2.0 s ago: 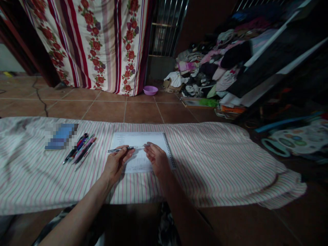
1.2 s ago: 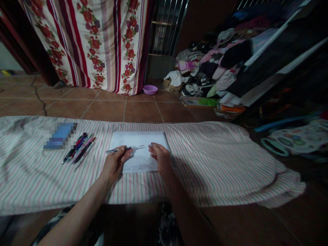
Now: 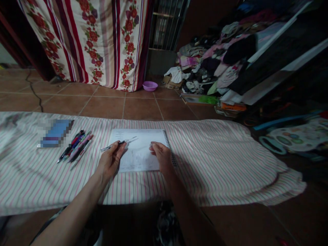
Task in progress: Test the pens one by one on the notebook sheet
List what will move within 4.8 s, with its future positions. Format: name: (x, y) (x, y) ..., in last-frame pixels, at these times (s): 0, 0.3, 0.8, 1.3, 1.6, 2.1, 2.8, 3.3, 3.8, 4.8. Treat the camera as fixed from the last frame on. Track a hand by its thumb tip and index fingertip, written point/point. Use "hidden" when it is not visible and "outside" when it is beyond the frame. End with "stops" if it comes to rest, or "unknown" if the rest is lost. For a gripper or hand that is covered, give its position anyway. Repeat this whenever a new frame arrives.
black and clear pen barrel: (114, 146) (111, 144) (111, 142) (111, 142) (111, 142) (111, 143) (110, 143) (110, 143) (109, 143) (121, 148)
thin white ink refill: (131, 139) (127, 136) (126, 133) (126, 133) (126, 134) (126, 134) (126, 134) (125, 134) (124, 134) (137, 145)
small clear pen tip cone: (151, 145) (147, 144) (146, 143) (151, 143) (157, 144) (161, 143) (163, 144) (163, 143) hidden hidden
left hand: (117, 145)/(117, 142) (113, 143)/(114, 141) (114, 140)/(115, 138) (114, 141)/(114, 139) (114, 141)/(114, 138) (114, 141)/(115, 139) (114, 142)/(115, 139) (113, 142)/(114, 138) (112, 141)/(113, 137) (124, 148)/(125, 145)
right hand: (153, 144)/(151, 143) (149, 143)/(147, 142) (147, 143)/(146, 142) (153, 142)/(152, 141) (159, 143)/(156, 142) (164, 144)/(160, 142) (164, 147)/(161, 141) (165, 143)/(162, 138) (149, 141)/(147, 139) (145, 142)/(143, 143)

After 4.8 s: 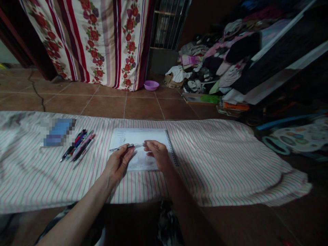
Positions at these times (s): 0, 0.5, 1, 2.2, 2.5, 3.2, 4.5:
black and clear pen barrel: (123, 148) (121, 148) (114, 148) (114, 147) (113, 148) (113, 147) (127, 150)
left hand: (126, 148)/(128, 145) (125, 148)/(126, 146) (117, 148)/(120, 146) (118, 147)/(119, 146) (116, 148)/(117, 146) (116, 148)/(118, 146) (129, 156)/(132, 150)
right hand: (147, 142)/(145, 142) (148, 143)/(146, 144) (153, 142)/(152, 143) (152, 147)/(149, 146) (151, 149)/(148, 149) (145, 148)/(144, 144) (138, 151)/(136, 149)

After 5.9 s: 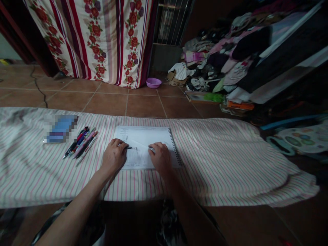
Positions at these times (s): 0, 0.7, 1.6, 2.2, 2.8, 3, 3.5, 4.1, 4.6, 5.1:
thin white ink refill: (139, 143) (139, 143) (139, 143) (139, 143) (139, 143) (139, 143) (140, 145) (149, 140) (154, 142) (159, 144)
left hand: (125, 148)/(129, 146) (126, 150)/(129, 147) (120, 139)/(122, 139) (119, 139)/(121, 139) (125, 139)/(126, 138) (124, 139)/(124, 139) (125, 144)/(126, 144) (138, 142)/(141, 138) (147, 146)/(149, 146) (137, 147)/(141, 146)
right hand: (150, 150)/(148, 148) (151, 150)/(149, 147) (166, 145)/(164, 144) (153, 151)/(153, 149) (152, 150)/(151, 148) (152, 150)/(152, 150) (155, 148)/(153, 148) (160, 138)/(159, 139) (164, 136)/(163, 136) (165, 137)/(164, 137)

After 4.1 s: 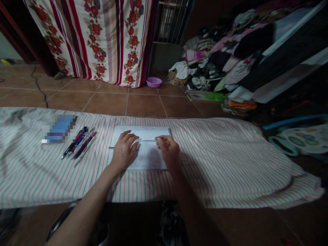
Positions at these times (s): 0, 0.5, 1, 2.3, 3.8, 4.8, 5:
black and clear pen barrel: (112, 148) (112, 148) (112, 148) (116, 151) (122, 144) (112, 142) (111, 141)
thin white ink refill: (147, 141) (152, 142) (157, 144) stops
left hand: (136, 142)/(140, 139) (145, 146)/(148, 147) (136, 147)/(140, 146) (122, 154)/(125, 149) (125, 145)/(122, 141) (113, 139)/(108, 137) (113, 139)/(108, 137)

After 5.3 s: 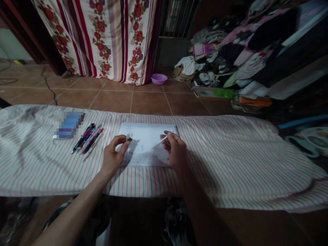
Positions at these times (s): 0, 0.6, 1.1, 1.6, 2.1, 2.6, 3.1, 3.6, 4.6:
black and clear pen barrel: (127, 139) (138, 152) (145, 154) (146, 154) (146, 154) (145, 153) (144, 152) (142, 152) (141, 151)
thin white ink refill: (161, 141) (175, 136) (172, 140) (166, 143) (165, 143) (162, 144) (156, 145) (150, 146) (150, 144)
left hand: (130, 143)/(126, 139) (142, 153)/(143, 150) (148, 154)/(149, 152) (148, 155)/(150, 152) (149, 154)/(150, 152) (149, 154)/(150, 151) (148, 153)/(148, 150) (146, 151)/(147, 149) (145, 151)/(146, 149)
right hand: (168, 132)/(164, 133) (187, 129)/(181, 129) (187, 130)/(180, 132) (179, 132)/(173, 134) (177, 131)/(171, 134) (172, 133)/(165, 134) (160, 139)/(154, 138) (154, 143)/(148, 139) (156, 140)/(151, 140)

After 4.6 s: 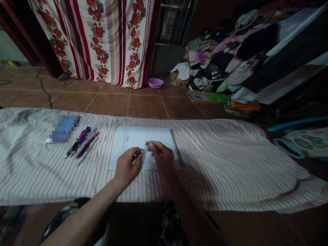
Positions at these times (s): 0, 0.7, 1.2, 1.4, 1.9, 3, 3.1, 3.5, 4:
black and clear pen barrel: (136, 154) (120, 153) (110, 154) (109, 154) (112, 154) (113, 154) (113, 154) (118, 154) (127, 154)
thin white ink refill: (146, 148) (129, 143) (118, 144) (118, 144) (120, 144) (121, 145) (122, 145) (127, 144) (136, 146)
tiny metal pen spring: (127, 139) (127, 139) (127, 139) (126, 139) (129, 140) (131, 137) (131, 137) (136, 137) (146, 140)
left hand: (141, 155)/(141, 153) (126, 152)/(125, 149) (114, 153)/(114, 151) (114, 153)/(113, 151) (116, 153)/(115, 151) (117, 153)/(117, 151) (118, 154)/(118, 151) (123, 154)/(123, 151) (133, 155)/(131, 152)
right hand: (150, 144)/(146, 143) (140, 140)/(136, 136) (127, 145)/(124, 139) (126, 145)/(124, 139) (128, 144)/(126, 142) (133, 139)/(129, 137) (134, 139)/(130, 137) (137, 139)/(135, 136) (148, 140)/(148, 138)

